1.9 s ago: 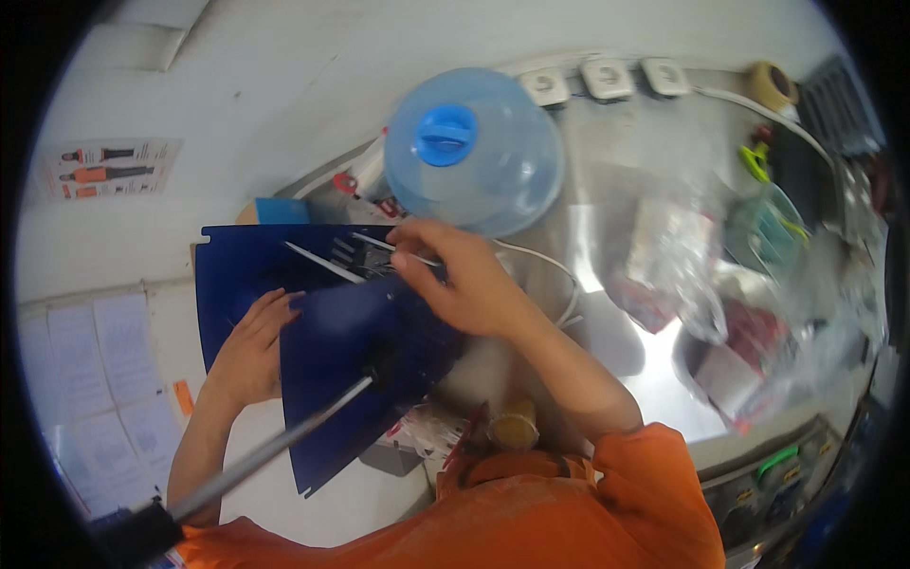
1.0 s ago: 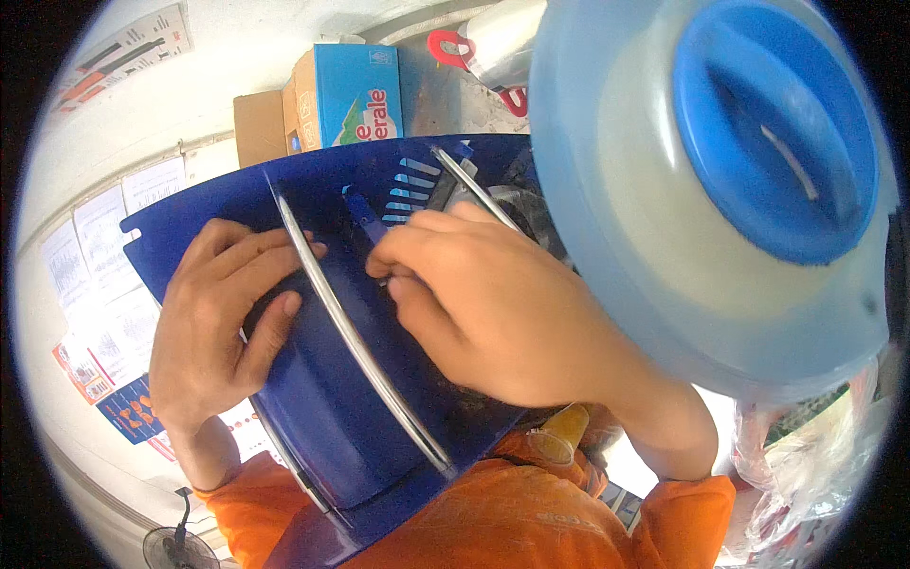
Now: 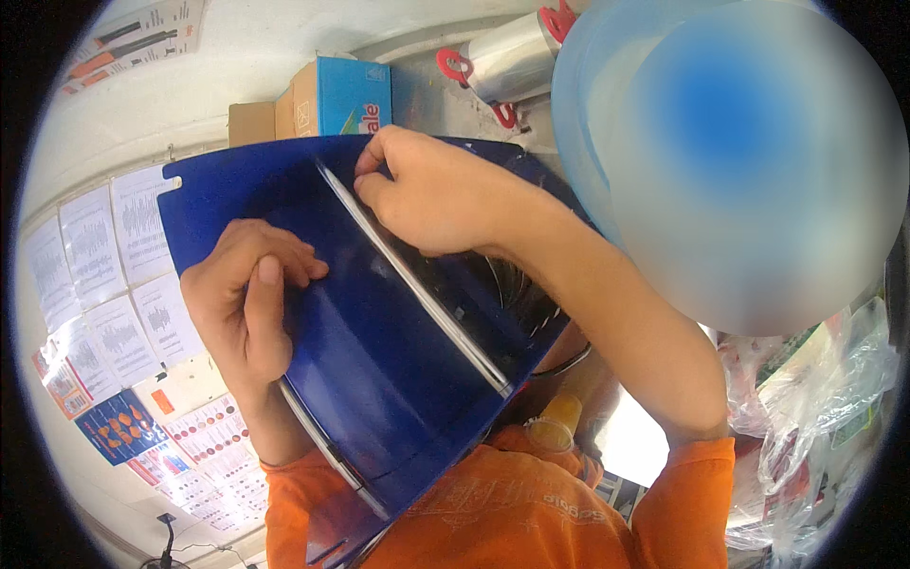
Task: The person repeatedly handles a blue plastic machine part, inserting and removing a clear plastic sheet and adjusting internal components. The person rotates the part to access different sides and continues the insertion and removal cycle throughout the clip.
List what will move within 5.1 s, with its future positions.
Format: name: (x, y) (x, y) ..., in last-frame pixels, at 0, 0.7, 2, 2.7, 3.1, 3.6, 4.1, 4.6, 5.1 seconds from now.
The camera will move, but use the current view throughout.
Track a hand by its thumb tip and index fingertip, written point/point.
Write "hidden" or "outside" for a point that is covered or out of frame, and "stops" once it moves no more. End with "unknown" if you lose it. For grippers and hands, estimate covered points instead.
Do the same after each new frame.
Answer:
clear plastic sealing film: hidden hidden hidden hidden hidden hidden (381, 404) (423, 383) (425, 399)
left hand: (275, 254)/(298, 275) (313, 264)/(320, 262) (304, 443)/(339, 334) (325, 409)/(360, 339) (325, 405)/(279, 253) (356, 319)/(244, 211) (388, 346)/(237, 192) (372, 318)/(378, 265) (389, 338)/(364, 254)
right hand: (361, 191)/(365, 189) (362, 212)/(377, 198) (364, 206)/(390, 225) (364, 227)/(403, 213) (336, 323)/(327, 278) (341, 307)/(306, 215) (411, 262)/(363, 182) (372, 340)/(293, 190) (402, 380)/(364, 366)

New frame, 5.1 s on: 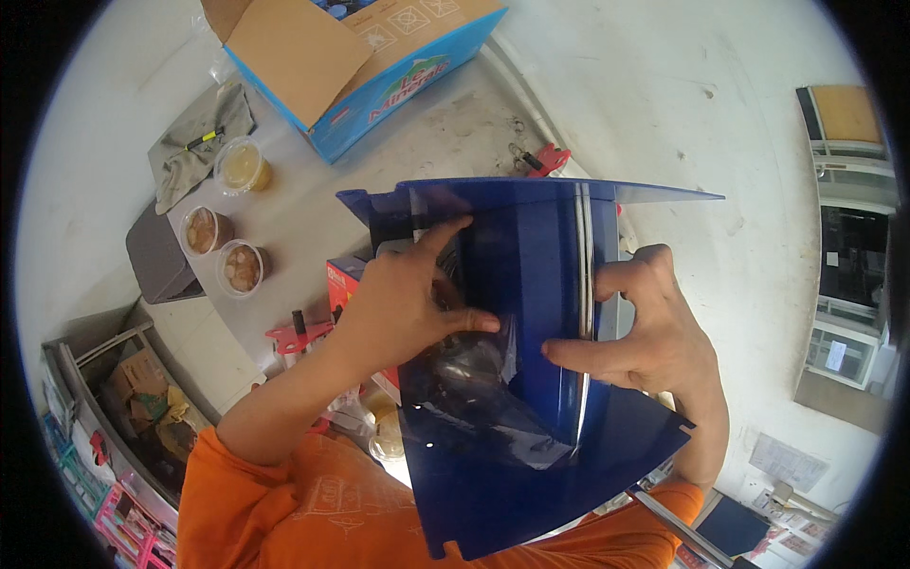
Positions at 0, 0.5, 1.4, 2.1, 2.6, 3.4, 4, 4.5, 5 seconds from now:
clear plastic sealing film: (476, 391) (477, 384) (490, 426) (486, 438) (485, 438) (482, 435) (477, 435) (488, 427) (489, 431)
left hand: (499, 327)/(466, 220) (479, 277)/(455, 231) (426, 440)/(468, 404) (425, 437)/(463, 412) (421, 438)/(460, 418) (421, 450)/(464, 409) (399, 468)/(463, 432) (417, 413)/(446, 370) (420, 429)/(447, 397)
right hand: (572, 372)/(560, 355) (562, 359)/(558, 355) (552, 369)/(568, 360) (551, 368)/(566, 361) (555, 372)/(565, 357) (555, 366)/(575, 360) (546, 359)/(568, 363) (550, 366)/(564, 366) (549, 370)/(565, 353)

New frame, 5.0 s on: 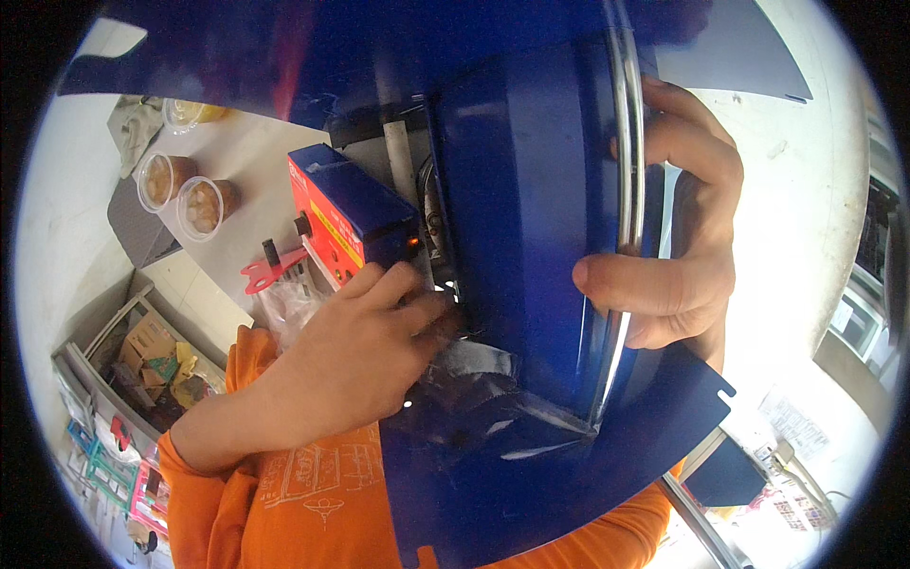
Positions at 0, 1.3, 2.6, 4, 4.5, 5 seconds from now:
clear plastic sealing film: (481, 387) (462, 375) (462, 375) (511, 414) (453, 355) hidden
left hand: (403, 375)/(434, 333) (329, 247)/(366, 172) (313, 345)/(336, 333) (305, 347)/(354, 327) (306, 354)/(346, 337) (323, 341)/(355, 332)
right hand: (562, 310)/(586, 290) (690, 342)/(655, 229) (520, 279)/(675, 199) (389, 483)/(455, 453) (390, 458)/(471, 356) (401, 437)/(461, 390)

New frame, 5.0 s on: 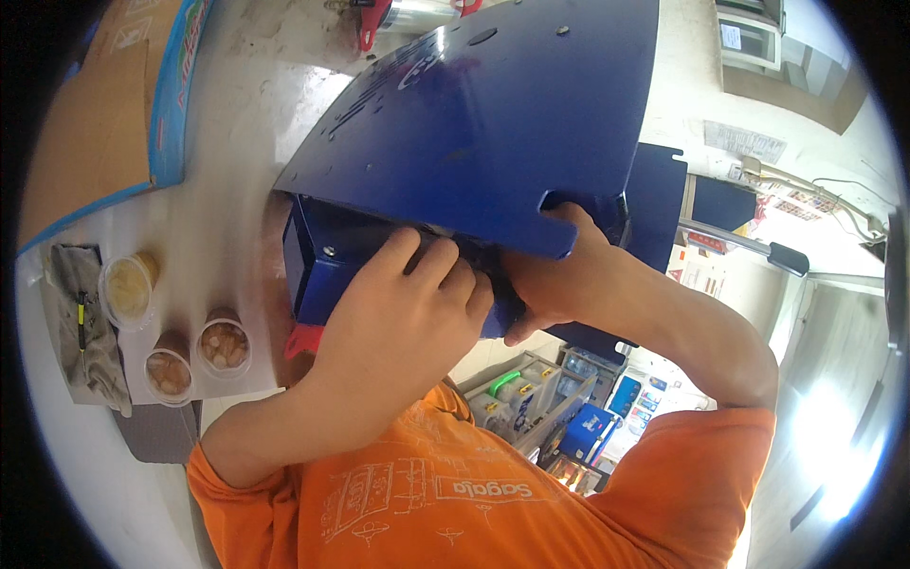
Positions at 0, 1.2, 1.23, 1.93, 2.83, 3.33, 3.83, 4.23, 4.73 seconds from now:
left hand: (448, 310)/(460, 285) (440, 327)/(455, 290) (445, 328)/(460, 292) (438, 326)/(455, 291) (445, 328)/(464, 293) (420, 297)/(435, 270) (395, 313)/(415, 281) (392, 323)/(405, 270) (440, 183)/(374, 116)
right hand: (519, 328)/(521, 268) (529, 360)/(528, 271) (527, 352)/(526, 265) (519, 340)/(522, 260) (693, 200)/(683, 172) (563, 169)/(565, 105) (549, 179)/(539, 72) (556, 169)/(543, 75) (538, 85)/(514, 51)

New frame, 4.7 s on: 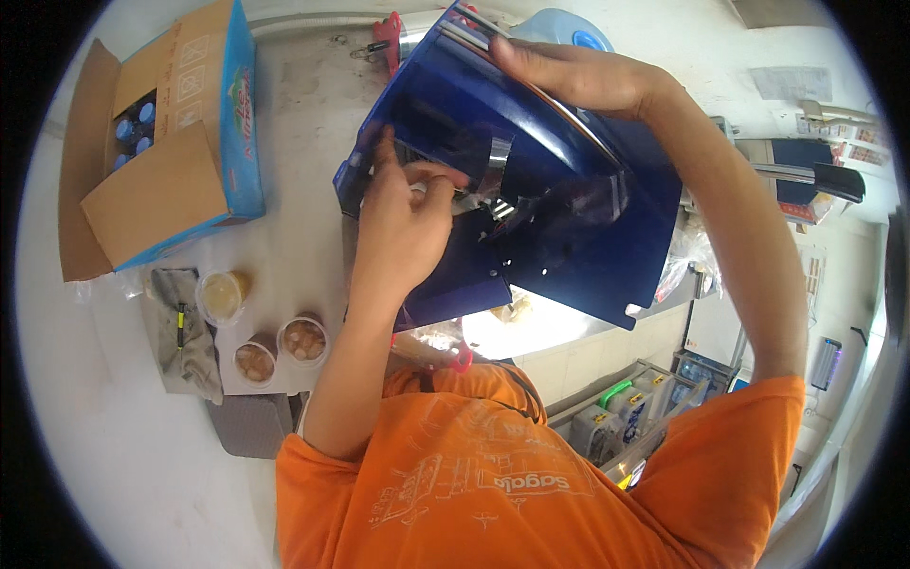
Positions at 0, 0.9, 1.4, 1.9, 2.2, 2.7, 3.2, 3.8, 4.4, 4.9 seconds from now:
left hand: (446, 182)/(390, 141) (476, 157)/(486, 78) (431, 183)/(464, 106) (518, 71)/(487, 60) (466, 74)/(438, 76) (468, 86)/(439, 74) (570, 179)/(503, 113) (536, 151)/(518, 106) (546, 157)/(523, 100) (574, 167)/(516, 132)
right hand: (480, 75)/(491, 52) (459, 34)/(447, 72) (844, 150)/(803, 94) (607, 103)/(594, 101) (542, 131)/(536, 122) (546, 152)/(539, 139) (570, 132)/(538, 111) (432, 62)/(391, 61) (425, 29)/(411, 30) (446, 31)/(420, 34)

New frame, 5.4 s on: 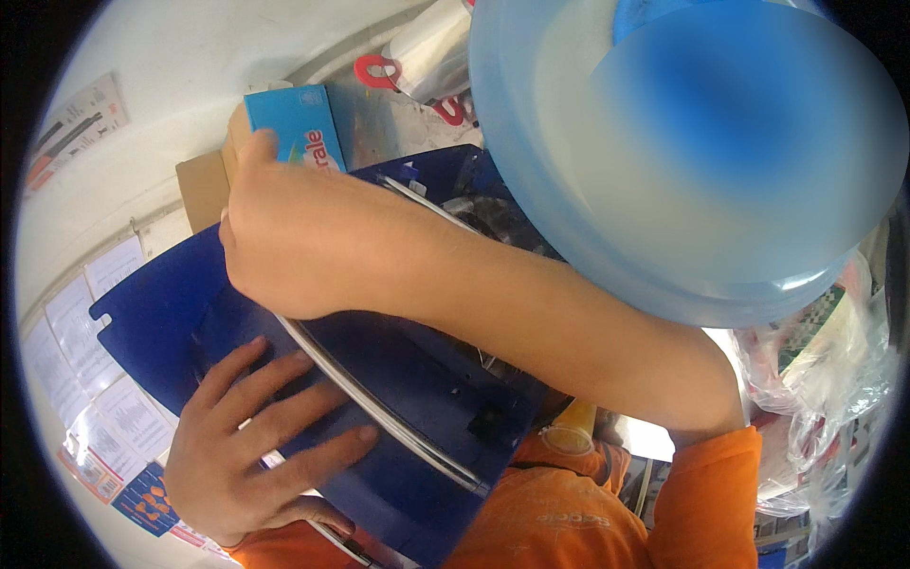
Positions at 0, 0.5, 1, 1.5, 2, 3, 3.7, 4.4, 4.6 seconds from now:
clear plastic sealing film: (340, 499) (340, 499) (340, 499) (340, 499) (340, 499) (368, 467) (356, 446) (367, 429) (362, 430)
left hand: (354, 508)/(363, 436) (381, 524)/(372, 467) (356, 496)/(358, 409) (355, 433)/(238, 352) (434, 445)/(305, 270) (435, 557)/(413, 555) (388, 404)/(366, 372) (391, 362)/(356, 272) (385, 374)/(355, 277)
right hand: (257, 262)/(268, 196) (271, 244)/(288, 198) (249, 270)/(279, 220) (334, 436)/(315, 347) (363, 338)/(433, 251) (361, 453)/(363, 447) (380, 463)/(391, 461) (377, 462)/(389, 455) (375, 461)/(387, 454)

